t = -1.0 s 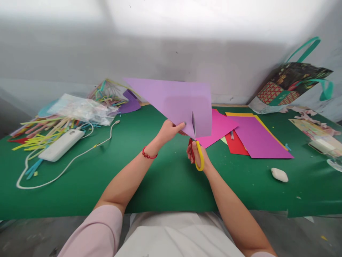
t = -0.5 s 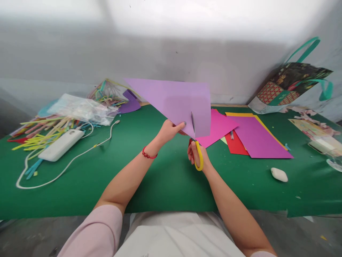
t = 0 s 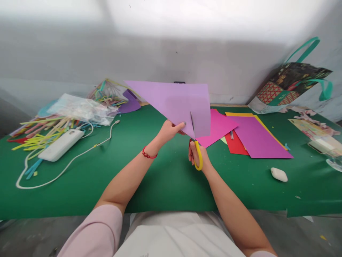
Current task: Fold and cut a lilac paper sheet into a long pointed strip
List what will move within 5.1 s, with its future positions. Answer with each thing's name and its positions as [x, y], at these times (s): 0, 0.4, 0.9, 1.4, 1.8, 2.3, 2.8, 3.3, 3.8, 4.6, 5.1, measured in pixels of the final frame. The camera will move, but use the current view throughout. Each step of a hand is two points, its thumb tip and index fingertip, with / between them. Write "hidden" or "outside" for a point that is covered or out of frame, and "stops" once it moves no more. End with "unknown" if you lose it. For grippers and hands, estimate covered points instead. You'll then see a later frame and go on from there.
lilac paper sheet: [175, 103] [176, 103] [175, 101] [170, 99] [159, 93] [168, 100] [179, 107] [179, 109] stops
left hand: [185, 124]/[184, 126] [181, 117]/[181, 121] [182, 117]/[180, 121] [178, 117]/[177, 122] [166, 107]/[167, 110] [177, 114]/[175, 116] [182, 121]/[181, 121] [185, 125]/[185, 124] [185, 126]/[185, 124] [183, 125]/[184, 123] [186, 126]/[186, 124]
right hand: [190, 140]/[190, 155] [191, 140]/[190, 154] [193, 140]/[187, 151] [194, 141]/[187, 152] [201, 139]/[189, 149] [195, 138]/[188, 153] [197, 138]/[189, 151] [199, 138]/[188, 148] [198, 139]/[188, 148] [184, 151]/[184, 150] [190, 141]/[188, 148]

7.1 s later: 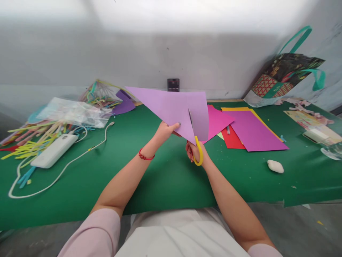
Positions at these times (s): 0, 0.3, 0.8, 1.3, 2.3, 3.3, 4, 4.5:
lilac paper sheet: [172, 109] [175, 111] [178, 113] [178, 114] [178, 114] [181, 118] stops
scissors with yellow and red handles: [196, 138] [197, 136] [198, 136] [198, 136] [198, 135] [199, 153] [202, 136] [202, 136]
left hand: [181, 124]/[180, 121] [184, 126]/[183, 123] [186, 130]/[185, 128] [187, 130]/[186, 129] [187, 130]/[185, 128] [190, 133]/[190, 133] stops
right hand: [185, 140]/[187, 150] [189, 135]/[187, 145] [187, 136]/[188, 144] [186, 138]/[187, 145] [187, 139]/[188, 147] [190, 133]/[190, 146] stops

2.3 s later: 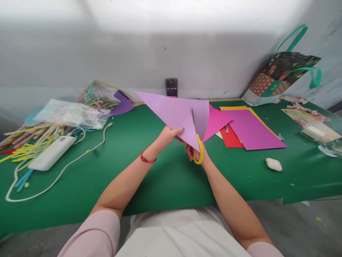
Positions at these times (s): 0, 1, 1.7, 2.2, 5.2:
scissors with yellow and red handles: [197, 135] [198, 152] [201, 136] [200, 135] [200, 132]
right hand: [186, 138]/[187, 146] [189, 133]/[188, 146] [191, 132]/[187, 145] [191, 133]/[188, 146] [194, 130]/[193, 144]

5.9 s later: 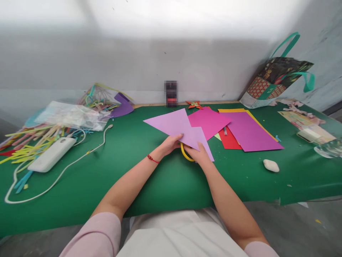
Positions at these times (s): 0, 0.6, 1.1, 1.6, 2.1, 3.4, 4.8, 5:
lilac paper sheet: [175, 124] [163, 123] [152, 129] [153, 128] [152, 128] [154, 129] [170, 125] [171, 124]
scissors with yellow and red handles: [186, 152] [215, 131] [222, 131] [226, 142] stops
rectangular lilac paper strip: [203, 141] [203, 141] [203, 141] [199, 144] [199, 144] [221, 129] stops
left hand: [185, 135]/[185, 132] [173, 127]/[174, 125] [165, 133]/[166, 133] [167, 134]/[168, 135] [166, 134]/[167, 135] [169, 134]/[171, 138] [144, 123]/[151, 127] [143, 123]/[152, 127]
right hand: [183, 144]/[183, 140] [211, 131]/[214, 134] [223, 130]/[225, 129] [193, 144]/[198, 131] [195, 145]/[199, 131] [200, 128]/[194, 132] [191, 135]/[194, 139] [194, 133]/[196, 137]

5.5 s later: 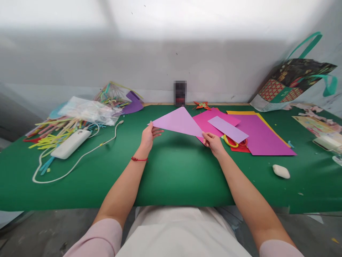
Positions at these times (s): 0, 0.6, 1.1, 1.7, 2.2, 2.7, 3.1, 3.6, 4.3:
lilac paper sheet: [178, 122] [178, 122] [180, 122] [181, 122] [185, 120] [188, 124] [188, 125] [187, 126] [189, 129]
left hand: [153, 121]/[158, 124] [157, 122]/[161, 128] [156, 120]/[156, 128] [158, 121]/[156, 129] [161, 122]/[159, 130] [166, 123]/[169, 136] [162, 123]/[174, 138] [161, 122]/[173, 138] [176, 132]/[181, 142]
right hand: [201, 132]/[203, 137] [200, 133]/[200, 137] [202, 132]/[204, 136] [204, 131]/[206, 135] [214, 124]/[210, 133] [203, 130]/[203, 136] [203, 130]/[202, 137] [203, 131]/[202, 138] [208, 127]/[211, 140]

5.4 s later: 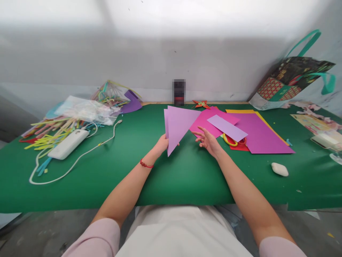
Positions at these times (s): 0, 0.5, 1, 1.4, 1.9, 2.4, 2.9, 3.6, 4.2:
lilac paper sheet: [179, 124] [183, 122] [190, 130] [185, 126] [183, 121] [180, 129] [185, 136] [188, 141] [196, 148]
left hand: [177, 140]/[177, 139] [171, 138]/[173, 127] [170, 139]/[174, 127] [173, 135]/[176, 132] [167, 128]/[173, 127] [169, 130]/[172, 129] [174, 135]/[175, 133] [168, 134]/[169, 131] [167, 145]/[173, 138]
right hand: [202, 128]/[197, 127] [203, 132]/[194, 125] [199, 137]/[192, 132] [196, 135]/[196, 132] [198, 135]/[200, 135] [198, 140]/[198, 138] [200, 138]/[199, 136] [202, 143]/[201, 138] [211, 148]/[204, 139]

